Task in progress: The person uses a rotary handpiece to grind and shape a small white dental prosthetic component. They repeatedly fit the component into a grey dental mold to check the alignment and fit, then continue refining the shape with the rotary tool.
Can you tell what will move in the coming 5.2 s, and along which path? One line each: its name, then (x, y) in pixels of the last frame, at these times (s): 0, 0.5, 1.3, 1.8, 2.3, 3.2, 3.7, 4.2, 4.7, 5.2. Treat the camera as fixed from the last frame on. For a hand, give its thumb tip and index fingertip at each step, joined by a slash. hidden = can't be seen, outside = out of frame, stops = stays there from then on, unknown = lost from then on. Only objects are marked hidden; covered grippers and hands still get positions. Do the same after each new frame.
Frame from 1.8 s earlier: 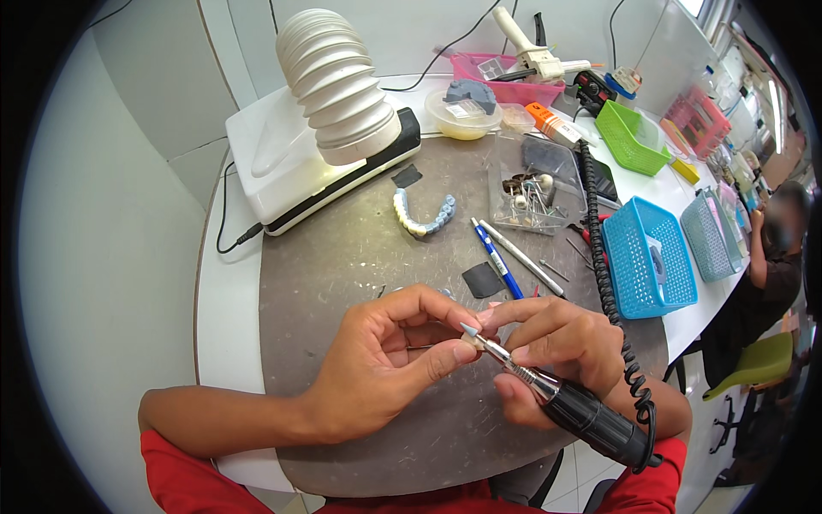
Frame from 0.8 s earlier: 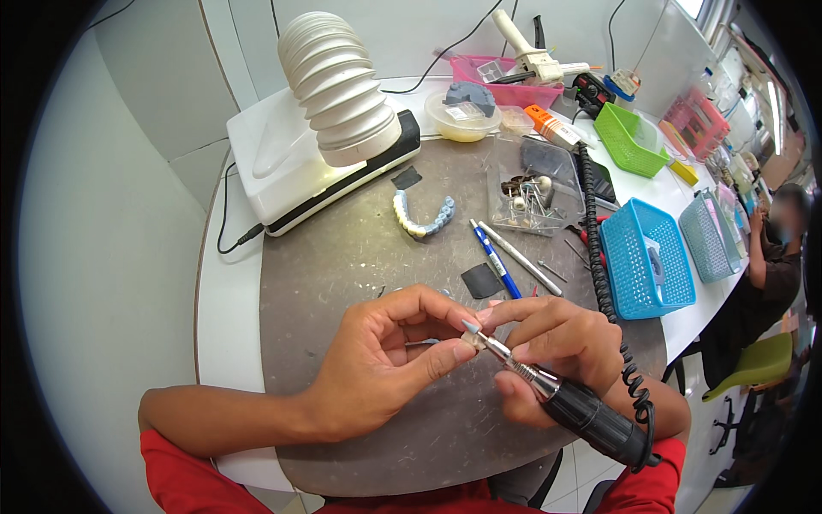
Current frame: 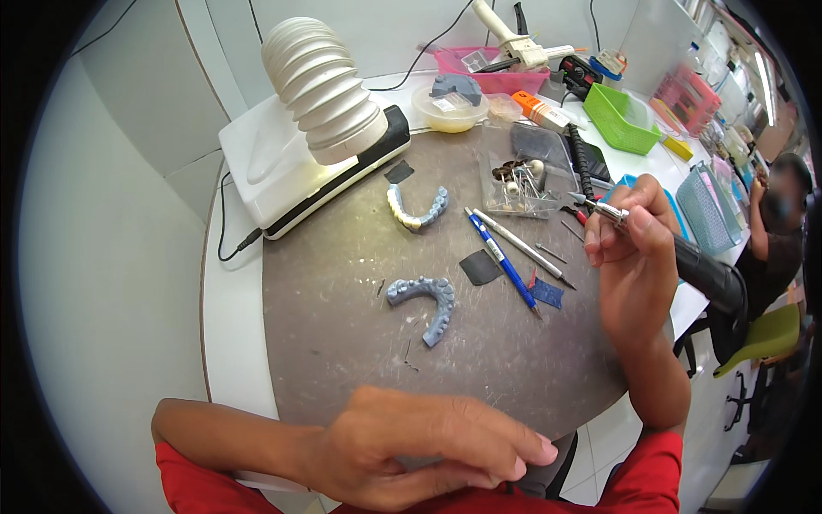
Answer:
black rotary handpiece: (674, 253) (672, 247) (596, 276) (579, 256) (577, 252) (596, 263) stops
small white dental bridge: hidden hidden (448, 284) (462, 292) (459, 276) (473, 320) (463, 316) (464, 320) (471, 320) (470, 318)
grey dental arch mold with prepared tooth stumps: (432, 296) (432, 296) (432, 296) (432, 296) (432, 296) (432, 296) (424, 285) (420, 251) (427, 228) (424, 238)
left hand: (485, 470)/(507, 463) (480, 369)/(493, 347) (447, 303)/(452, 257) (460, 323)/(465, 265) (445, 297)/(455, 259) (416, 277)/(427, 239) (411, 297)/(435, 264) (418, 273)/(436, 244) (407, 226)/(427, 204) (402, 226)/(418, 210)
right hand: (642, 211)/(629, 215) (623, 259)/(626, 257) (598, 313)/(615, 276) (583, 281)/(595, 244) (584, 262)/(596, 232) (493, 326)/(496, 316) (497, 333)/(491, 323) (487, 328)/(486, 315) (495, 314)/(484, 306) (496, 320)/(493, 306)

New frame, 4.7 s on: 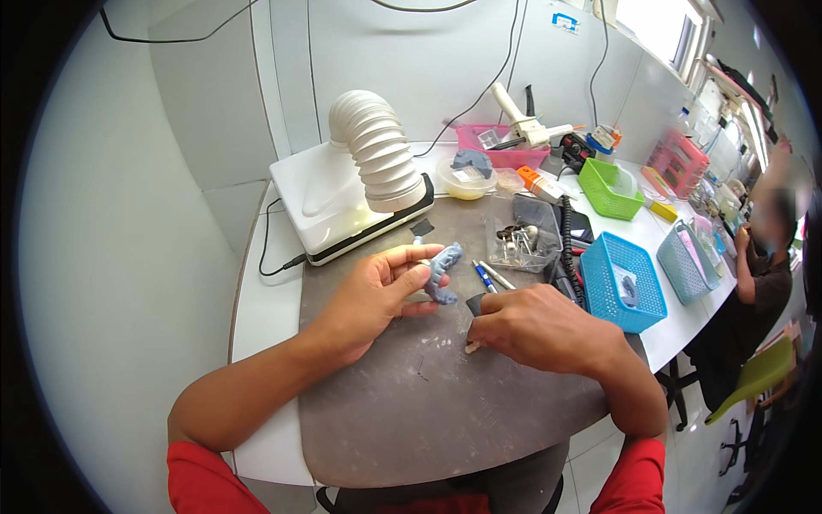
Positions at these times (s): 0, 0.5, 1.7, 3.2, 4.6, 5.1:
small white dental bridge: (471, 346) (472, 340) (479, 309) (480, 316) stops
grey dental arch mold with prepared tooth stumps: (441, 272) (438, 279) (465, 308) (465, 306) (464, 311) (464, 318)
left hand: (429, 266)/(444, 252) (427, 265)/(437, 256) (460, 310)/(460, 278) (464, 323)/(460, 277) (458, 308)/(457, 281) (460, 312)/(462, 285)
right hand: (491, 341)/(483, 335) (492, 342)/(490, 332) (484, 320)/(482, 309) (489, 322)/(483, 312) (492, 312)/(485, 306) (488, 307)/(485, 314)

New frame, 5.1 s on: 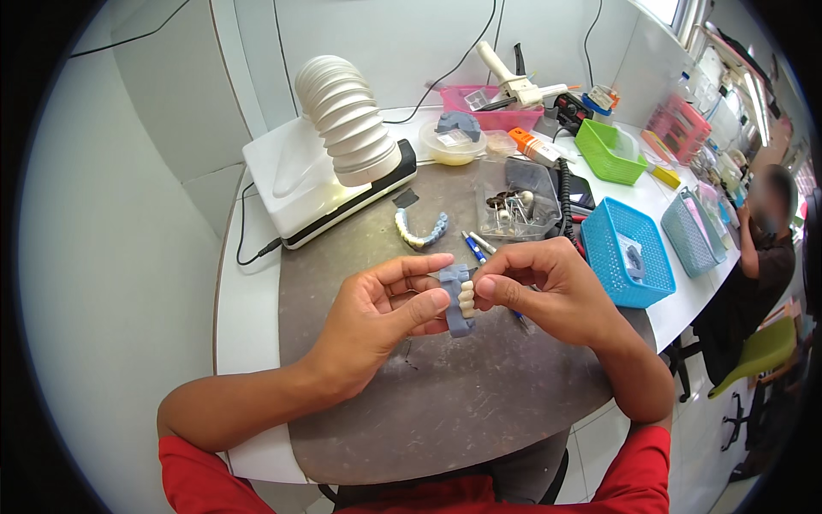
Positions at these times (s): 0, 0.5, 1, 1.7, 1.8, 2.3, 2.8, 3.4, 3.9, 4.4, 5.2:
small white dental bridge: (466, 298) (466, 299) (460, 282) (463, 283) (465, 285) (466, 291) (463, 289) (460, 291) (458, 290) (454, 292) (476, 327)
grey dental arch mold with prepared tooth stumps: (455, 298) (454, 299) (452, 283) (454, 293) (454, 296) (455, 301) (463, 299) (464, 300) (466, 302) (464, 302) (488, 332)
left hand: (447, 295)/(451, 262) (445, 299)/(450, 262) (443, 295)/(435, 253) (450, 321)/(446, 266) (454, 321)/(450, 266) (453, 329)/(452, 279) (449, 323)/(458, 277) (449, 326)/(458, 280) (454, 328)/(453, 280) (456, 332)/(451, 280) (470, 362)/(484, 309)
right hand: (479, 288)/(477, 295) (480, 294)/(478, 295) (481, 308)/(473, 279) (484, 320)/(474, 264) (481, 323)/(476, 268) (483, 322)/(482, 284) (484, 315)/(483, 275) (485, 315)/(479, 278) (483, 318)/(483, 283) (484, 318)/(477, 280) (573, 299)/(604, 307)

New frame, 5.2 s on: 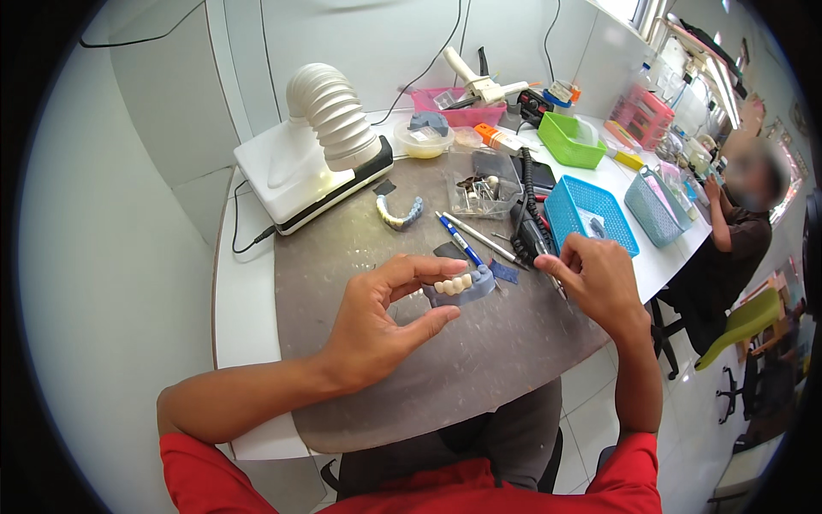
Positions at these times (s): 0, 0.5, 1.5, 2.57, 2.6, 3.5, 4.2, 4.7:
small white dental bridge: (452, 284) (453, 290) (372, 236) (352, 213) (354, 213) (350, 210) (382, 239) (389, 246)
grey dental arch mold with prepared tooth stumps: (464, 288) (464, 292) (386, 225) (365, 203) (365, 204) (366, 206) (398, 237) (403, 241)
grey dental arch mold with a long row of white teeth: (399, 218) (399, 218) (400, 203) (419, 256) (420, 256) (473, 204) (563, 210) (570, 220)
left hand: (451, 317)/(457, 267) (448, 317)/(457, 283) (377, 237)/(389, 217) (346, 209)/(361, 190) (346, 209)/(361, 190) (355, 205)/(362, 203) (390, 234)/(393, 224) (401, 245)/(398, 226)
right hand: (539, 262)/(570, 271) (541, 255)/(562, 249) (444, 205)/(417, 190) (411, 270)/(421, 244) (412, 269)/(422, 246) (478, 198)/(469, 193) (574, 212)/(567, 204) (598, 224)/(596, 219)

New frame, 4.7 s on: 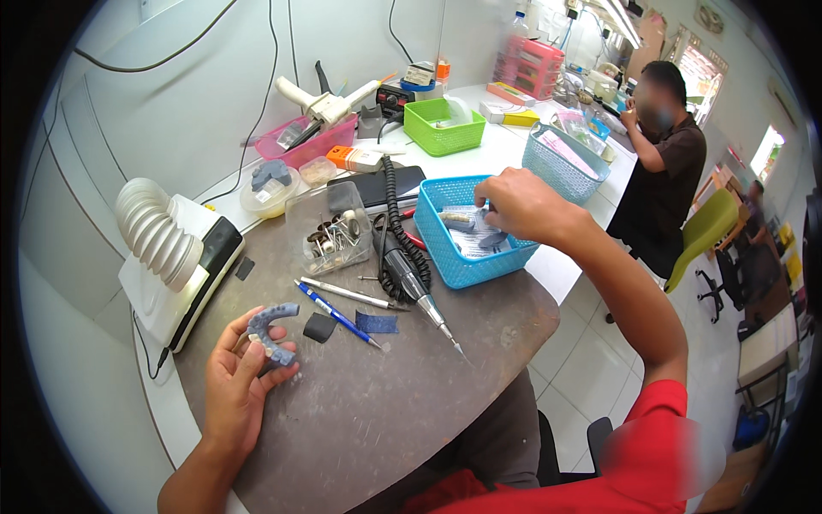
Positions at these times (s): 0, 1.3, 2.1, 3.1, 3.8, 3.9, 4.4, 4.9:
small white dental bridge: (256, 341) (268, 341) (285, 364) (325, 387) (331, 384) (331, 384) (332, 385) (331, 397)
grey dental arch mold with prepared tooth stumps: (267, 329) (271, 328) (291, 346) (318, 375) stops
grey opposing dental arch mold with full teeth: (492, 231) (339, 382) (338, 392) (325, 391) stops
left hand: (260, 340)/(262, 311) (259, 338)/(273, 306) (272, 357)/(288, 318) (323, 402)/(316, 343) (327, 400)/(322, 348) (327, 400)/(322, 348) (331, 403)/(323, 348) (328, 406)/(317, 350)
right hand: (494, 213)/(491, 206) (387, 413)/(358, 404) (376, 399)/(359, 357) (364, 406)/(347, 344) (363, 408)/(344, 346) (362, 409)/(342, 347) (362, 412)/(342, 345) (365, 417)/(346, 358)

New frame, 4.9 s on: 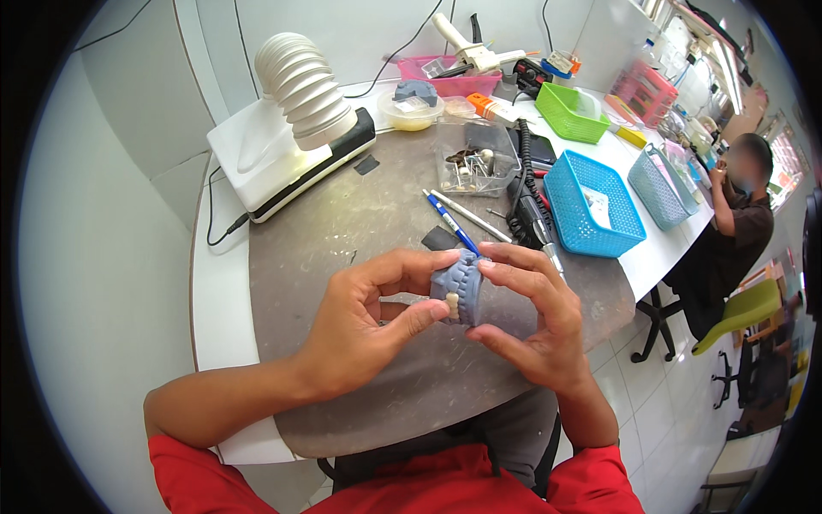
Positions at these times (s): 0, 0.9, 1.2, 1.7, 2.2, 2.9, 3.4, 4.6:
small white dental bridge: (452, 306) hidden hidden hidden (454, 311) (453, 300) (453, 305) (436, 266)
grey dental arch mold with prepared tooth stumps: (446, 284) (467, 290) (475, 286) (476, 289) (444, 301) (442, 299) (442, 303) (422, 266)
grey opposing dental arch mold with full teeth: (469, 289) (452, 276) (452, 282) (452, 286) (470, 303) (470, 302) (470, 305) (458, 291)
left hand: (445, 314)/(455, 253) (437, 311)/(447, 249) (440, 323)/(446, 246) (441, 330)/(445, 240) (446, 303)/(449, 263) (446, 298)/(450, 260) (448, 306)/(453, 267) (422, 256)/(420, 227)
right hand: (469, 339)/(486, 268) (480, 325)/(491, 269) (479, 326)/(485, 276) (476, 333)/(486, 271) (471, 335)/(488, 265) (465, 348)/(483, 267) (465, 347)/(482, 271) (551, 227)/(552, 263)

